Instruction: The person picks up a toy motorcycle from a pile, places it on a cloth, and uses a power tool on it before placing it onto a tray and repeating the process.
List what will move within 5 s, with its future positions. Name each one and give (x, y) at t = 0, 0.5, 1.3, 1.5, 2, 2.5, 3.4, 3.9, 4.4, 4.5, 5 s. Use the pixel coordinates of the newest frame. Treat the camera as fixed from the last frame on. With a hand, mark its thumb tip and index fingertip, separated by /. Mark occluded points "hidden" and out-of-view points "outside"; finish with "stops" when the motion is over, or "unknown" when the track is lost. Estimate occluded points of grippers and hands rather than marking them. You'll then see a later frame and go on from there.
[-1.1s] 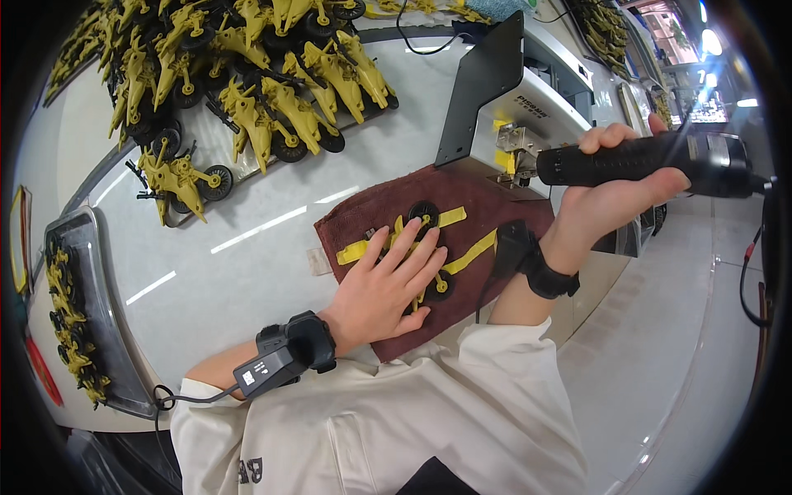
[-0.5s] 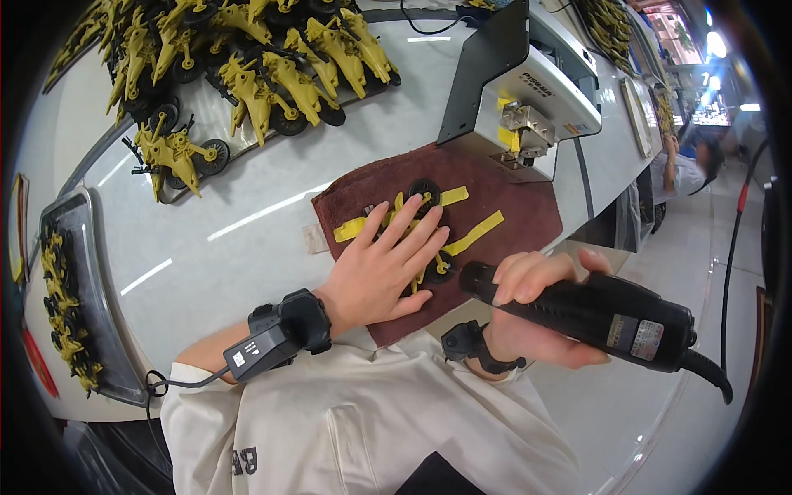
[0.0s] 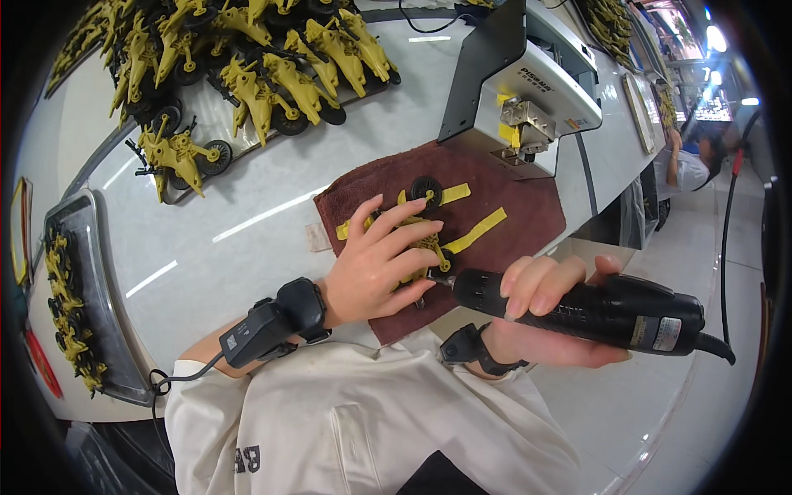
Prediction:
black electric screwdriver: (577, 306) (579, 307) (575, 313) (579, 312) (579, 313) (577, 319) (562, 300) (650, 149) (562, 335) (560, 336) (514, 355)
left hand: (426, 282)/(429, 264) (425, 280)/(428, 271) (424, 280)/(434, 268) (425, 280)/(435, 267) (423, 278)/(437, 265) (431, 290)/(447, 258) (425, 295)/(451, 250) (428, 295)/(449, 250) (423, 295)/(450, 247) (424, 295)/(450, 247) (427, 285)/(444, 245)
right hand: (627, 371)/(615, 243) (630, 367)/(616, 243) (623, 376)/(617, 253) (627, 372)/(625, 254) (627, 373)/(624, 255) (624, 382)/(622, 258) (563, 376)/(561, 261) (704, 191)/(667, 101) (582, 417)/(601, 268) (570, 420)/(589, 278) (491, 416)/(496, 306)

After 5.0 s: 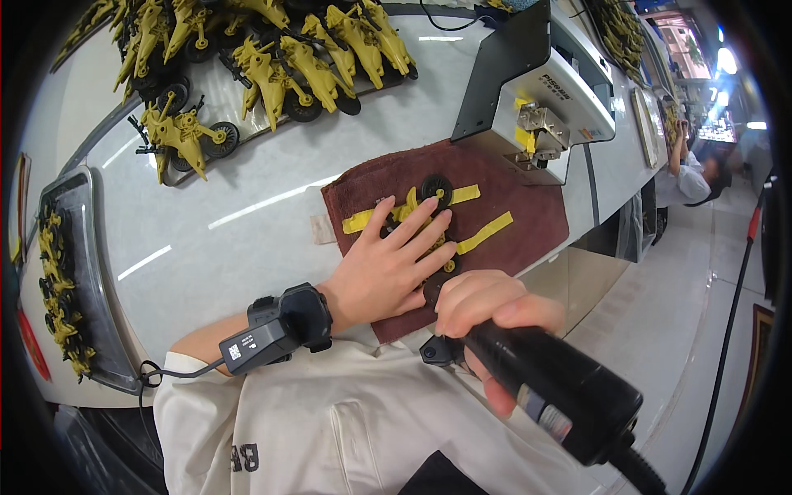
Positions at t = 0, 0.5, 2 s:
black electric screwdriver: (526, 365) (555, 464) (530, 381)
yellow toy motorcycle: (421, 230) (427, 245) (72, 353)
left hand: (431, 287)/(451, 247) (432, 284)/(475, 192) (99, 332)/(62, 340)
right hand: (498, 425)/(513, 316) outside/(676, 455) (590, 429)/(669, 357)

